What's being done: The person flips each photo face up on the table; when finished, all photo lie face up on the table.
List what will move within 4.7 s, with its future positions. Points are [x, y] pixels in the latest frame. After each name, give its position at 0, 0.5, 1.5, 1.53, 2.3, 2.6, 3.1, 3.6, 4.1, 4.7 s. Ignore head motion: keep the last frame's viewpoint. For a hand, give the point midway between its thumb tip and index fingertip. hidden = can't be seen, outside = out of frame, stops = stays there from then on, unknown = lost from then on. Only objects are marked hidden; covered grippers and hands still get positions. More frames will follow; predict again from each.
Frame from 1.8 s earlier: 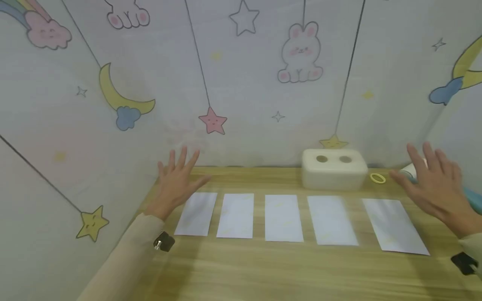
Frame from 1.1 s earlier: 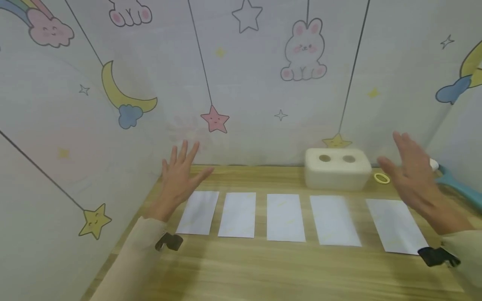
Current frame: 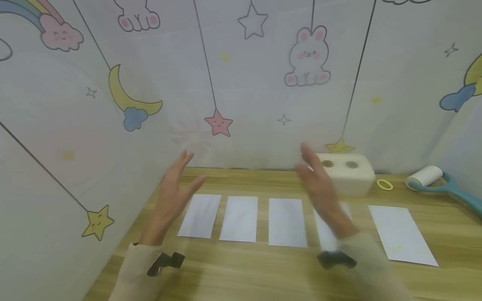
left hand: [195, 164] [191, 171] [188, 182] [188, 183] [193, 196] [193, 201] [193, 203] [194, 204] [194, 208] [194, 211]
right hand: [294, 153] [266, 163] [234, 186] [234, 186] [218, 199] [217, 202] [217, 200] [222, 198] [222, 200] [220, 202]

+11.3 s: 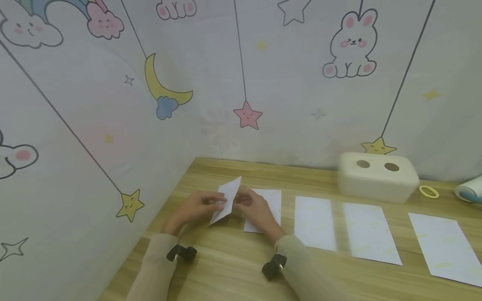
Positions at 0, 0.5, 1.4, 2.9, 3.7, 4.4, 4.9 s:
left hand: [221, 202] [223, 198] [224, 191] [207, 185] [206, 196] [208, 200] [208, 201]

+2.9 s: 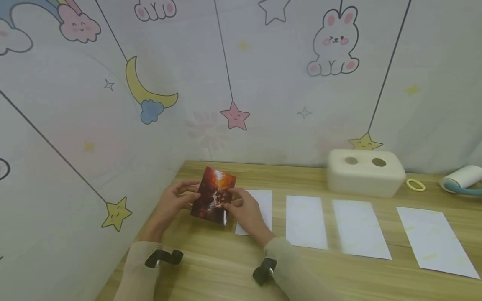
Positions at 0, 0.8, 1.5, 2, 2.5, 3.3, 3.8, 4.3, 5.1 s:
red and orange photo with white back: [214, 196] [213, 204] [212, 208] stops
left hand: [196, 189] [196, 200] [198, 204] [198, 205] [198, 206] [219, 191] [242, 199] [253, 208] [255, 222]
right hand: [223, 197] [222, 206] [222, 209] [221, 209] [221, 209] [244, 193] [262, 194] [271, 197] [268, 208]

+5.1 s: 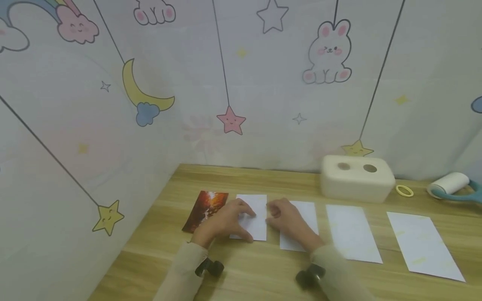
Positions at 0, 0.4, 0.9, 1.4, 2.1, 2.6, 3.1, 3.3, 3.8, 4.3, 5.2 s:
blue group photo with white back: [250, 217] [250, 217] [250, 214] [250, 214] [250, 214] [248, 214] [245, 213] [246, 213] [253, 209] [254, 208] [254, 204]
left hand: [250, 226] [250, 227] [250, 226] [249, 224] [250, 221] [250, 209] [248, 204] [248, 202] [248, 196] stops
right hand: [263, 212] [263, 212] [263, 213] [261, 215] [260, 211] [255, 211] [251, 209] [251, 207] [250, 203] stops

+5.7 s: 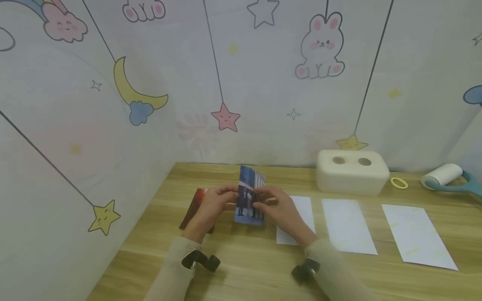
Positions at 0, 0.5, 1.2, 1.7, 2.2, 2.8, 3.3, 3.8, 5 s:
blue group photo with white back: [250, 196] [251, 194] [251, 196] [251, 199] [251, 203] [251, 210] [250, 212] stops
left hand: [236, 192] [233, 191] [230, 191] [230, 192] [231, 198] [233, 204] [233, 207] [233, 207] [236, 204]
right hand: [250, 197] [261, 192] [263, 192] [262, 194] [262, 198] [262, 204] stops

